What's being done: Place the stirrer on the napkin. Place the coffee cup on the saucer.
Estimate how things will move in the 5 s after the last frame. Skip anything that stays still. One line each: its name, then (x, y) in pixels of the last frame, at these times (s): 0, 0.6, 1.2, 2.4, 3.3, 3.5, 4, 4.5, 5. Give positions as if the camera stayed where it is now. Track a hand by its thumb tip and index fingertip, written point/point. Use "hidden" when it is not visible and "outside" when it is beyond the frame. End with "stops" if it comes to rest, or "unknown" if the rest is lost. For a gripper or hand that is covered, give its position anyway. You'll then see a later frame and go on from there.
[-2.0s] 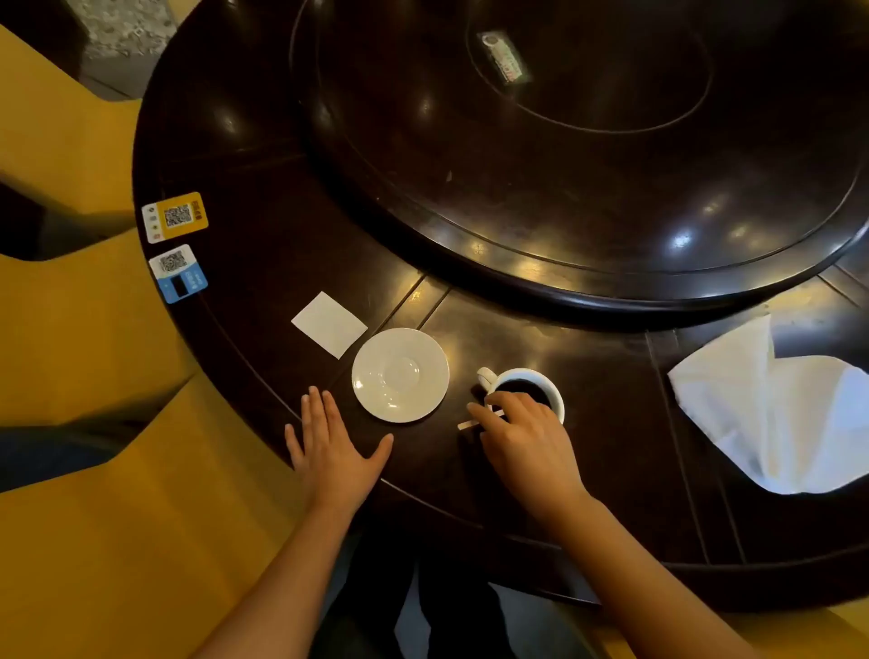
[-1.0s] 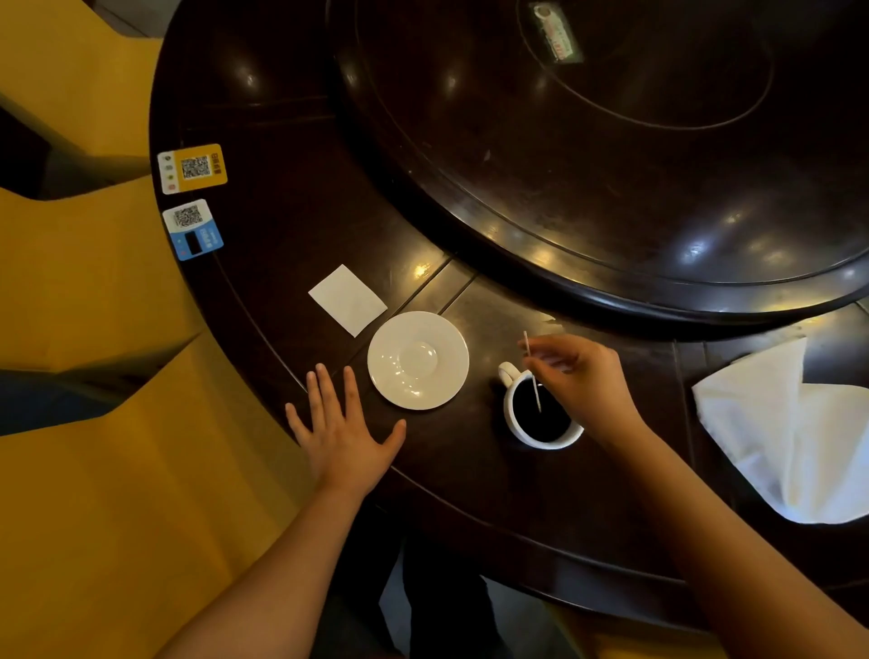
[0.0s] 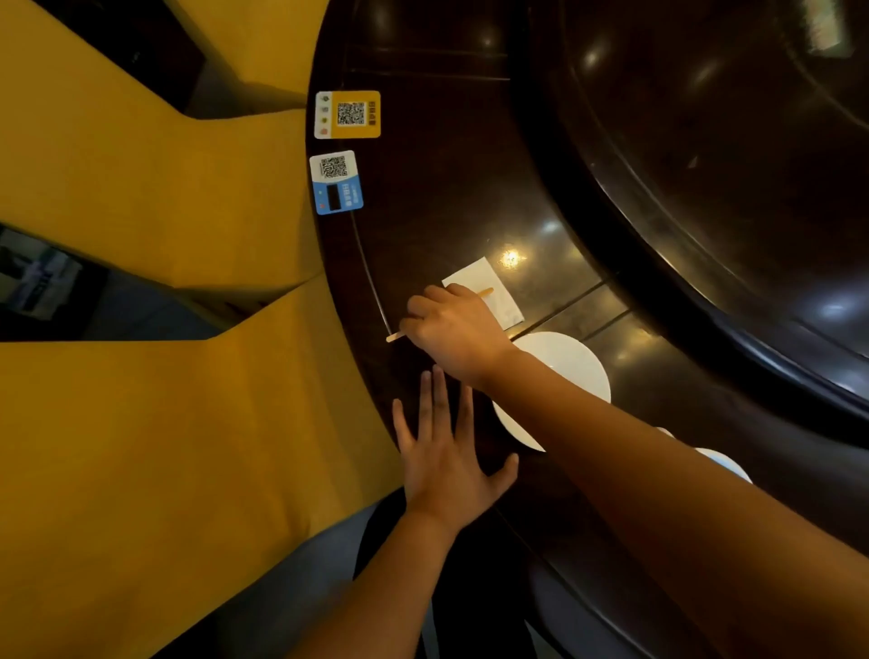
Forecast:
white coffee cup: (720, 466) (720, 466) (720, 466) (608, 409) (559, 381) (561, 384) (559, 384) (566, 392) (566, 392)
left hand: (511, 447)/(459, 387) (514, 448)/(458, 381) (514, 451)/(459, 380) (514, 450)/(456, 384) (516, 452)/(456, 387) (516, 451)/(456, 386) (516, 450)/(458, 384) (516, 466)/(499, 421) outside/(857, 581)
right hand: (421, 338)/(413, 327) (448, 353)/(439, 334) (572, 453)/(587, 402) (564, 435)/(628, 350) (522, 407)/(573, 328) (524, 408)/(574, 328) (523, 412)/(574, 331) (610, 476)/(640, 455) outside

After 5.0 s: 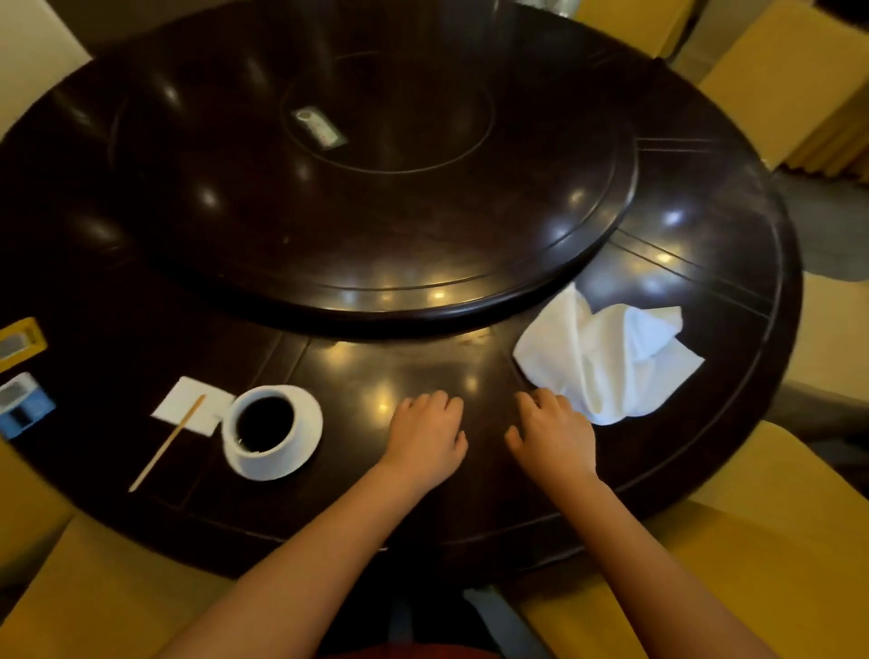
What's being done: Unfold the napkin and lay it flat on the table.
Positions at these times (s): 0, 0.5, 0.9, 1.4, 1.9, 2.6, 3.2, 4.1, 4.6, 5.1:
white cloth napkin: (607, 356) (607, 356) (608, 349) (508, 385) (454, 397) (435, 316) (461, 198) (465, 344) (462, 391) (462, 401)
left hand: (467, 420)/(459, 403) (561, 412)/(582, 356) (560, 352)/(568, 347) (440, 302)/(457, 304) (393, 292)/(397, 300) (305, 134)/(315, 142) (316, 192)/(322, 187) (385, 483)/(382, 483) (365, 551)/(366, 542) (371, 554)/(374, 520)
right hand: (516, 424)/(524, 405) (603, 436)/(601, 404) (609, 364)/(601, 353) (538, 306)/(544, 309) (505, 295)/(506, 302) (555, 136)/(545, 138) (627, 169)/(614, 168) (583, 463)/(579, 457) (595, 530)/(584, 519) (558, 528)/(549, 504)

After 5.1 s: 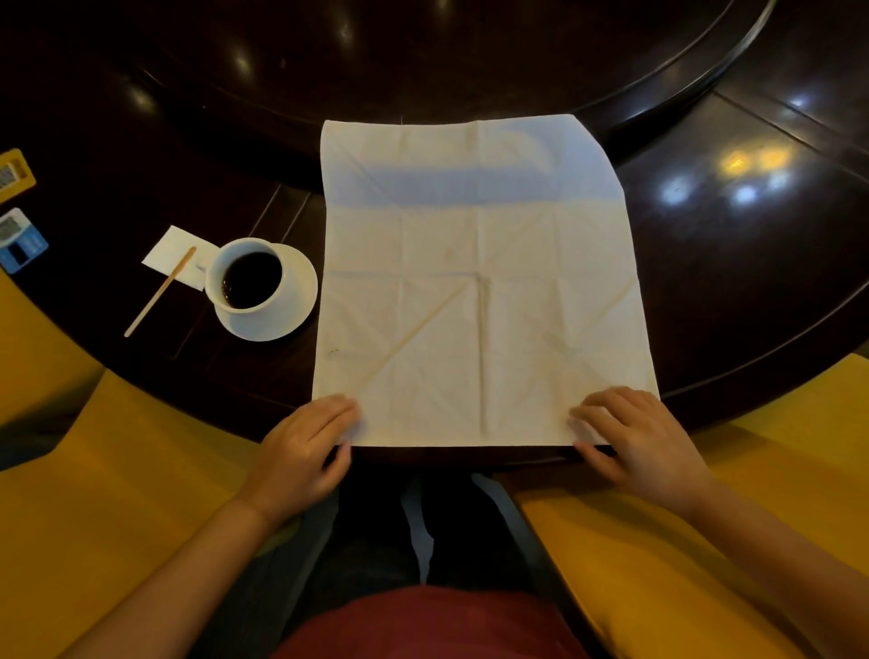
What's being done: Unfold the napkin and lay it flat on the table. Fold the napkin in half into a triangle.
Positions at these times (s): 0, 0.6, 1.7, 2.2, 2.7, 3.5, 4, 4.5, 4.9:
white cloth napkin: (481, 283) (481, 283) (481, 283) (482, 286) (476, 291) (476, 291) (476, 291) (476, 314) (459, 291)
left hand: (359, 428)/(367, 395) (409, 379)/(389, 327) (475, 286)/(454, 236) (475, 285)/(453, 235) (475, 286)/(453, 235) (472, 283)/(453, 236) (524, 359)/(511, 307) (544, 375)/(531, 335) (456, 313)/(437, 273)
right hand: (572, 430)/(567, 405) (546, 369)/(565, 320) (584, 230)/(620, 194) (610, 145)/(595, 173) (654, 115)/(661, 91) (599, 343)/(606, 288) (645, 458)/(603, 403) (626, 347)/(618, 335) (508, 215)/(501, 206)

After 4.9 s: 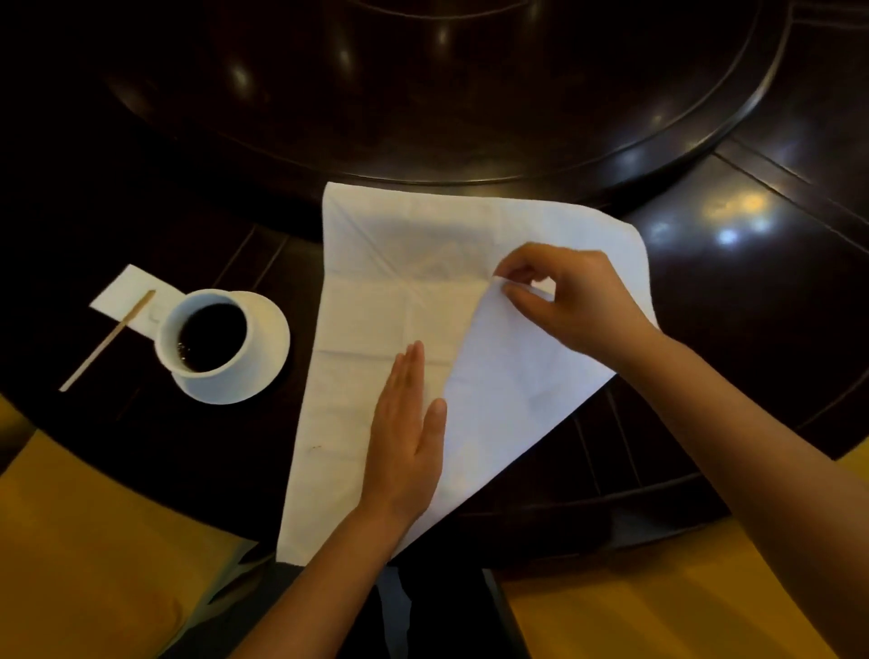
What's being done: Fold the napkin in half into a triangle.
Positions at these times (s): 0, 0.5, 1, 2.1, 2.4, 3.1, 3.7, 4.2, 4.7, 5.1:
white cloth napkin: (448, 353) (430, 314) (428, 306) (502, 381) (503, 396) stops
left hand: (444, 398)/(424, 344) (394, 361)/(365, 317) (405, 365)/(376, 325) (449, 422)/(457, 367) (461, 426)/(458, 372) (493, 446)/(477, 376) (487, 442)/(475, 377) (346, 472)/(333, 416) (444, 428)/(423, 371) (469, 432)/(446, 370)
right hand: (507, 285)/(499, 274) (347, 179)/(343, 176) (340, 176)/(338, 176) (494, 424)/(521, 371) (488, 429)/(519, 375) (613, 429)/(635, 377) (518, 424)/(522, 372) (508, 431)/(516, 375) (470, 405)/(471, 352) (485, 310)/(499, 264)

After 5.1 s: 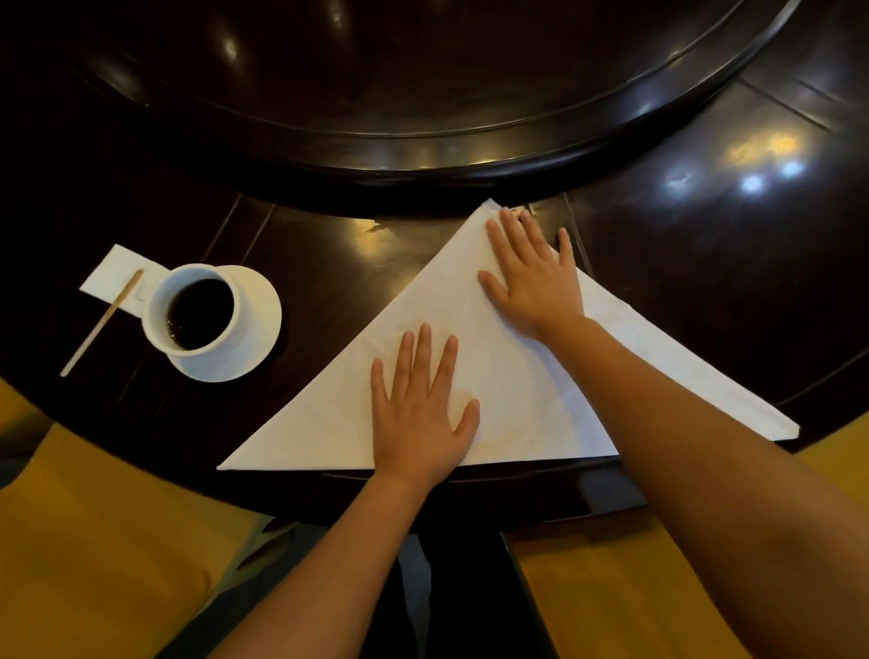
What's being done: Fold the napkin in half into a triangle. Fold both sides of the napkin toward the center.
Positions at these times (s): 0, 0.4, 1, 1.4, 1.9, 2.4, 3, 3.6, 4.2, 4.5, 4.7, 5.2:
white cloth napkin: (497, 367) (497, 367) (498, 371) (524, 379) (487, 356) (456, 352) stops
left hand: (470, 397)/(443, 335) (470, 396)/(444, 336) (472, 392)/(454, 333) (525, 412)/(515, 351) (521, 400)/(507, 333) (515, 394)/(509, 341) (516, 400)/(507, 344) (515, 425)/(504, 361) (515, 442)/(512, 370) (511, 436)/(507, 367) (434, 409)/(414, 352) (282, 452)/(255, 419)
right hand: (482, 270)/(495, 220) (594, 341)/(620, 284) (734, 414)/(751, 408) (753, 377)/(727, 377) (560, 239)/(559, 250) (515, 227)/(522, 234) (495, 289)/(486, 241) (522, 368)/(522, 309) (563, 341)/(570, 274) (522, 334)/(523, 279) (473, 331)/(490, 274) (469, 333)/(489, 274)

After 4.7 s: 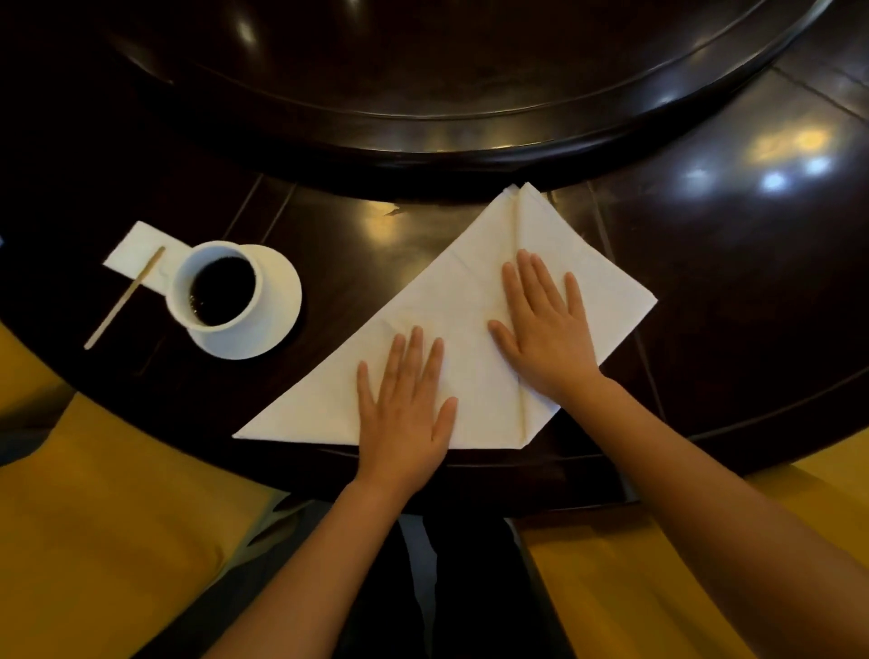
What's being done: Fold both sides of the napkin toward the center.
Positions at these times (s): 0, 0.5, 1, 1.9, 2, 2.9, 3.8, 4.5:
white cloth napkin: (475, 340) (475, 340) (459, 361) (497, 349) (497, 347) (507, 334) stops
left hand: (450, 395)/(432, 338) (299, 432)/(273, 398) (258, 427)/(258, 432) (416, 318)/(441, 310) (427, 308)/(447, 295) (495, 351)/(492, 292) (504, 436)/(526, 380) (436, 360)/(391, 304)
right hand: (492, 318)/(511, 261) (488, 320)/(510, 262) (478, 344)/(505, 283) (452, 293)/(450, 298) (478, 267)/(475, 271) (501, 274)/(491, 227) stops

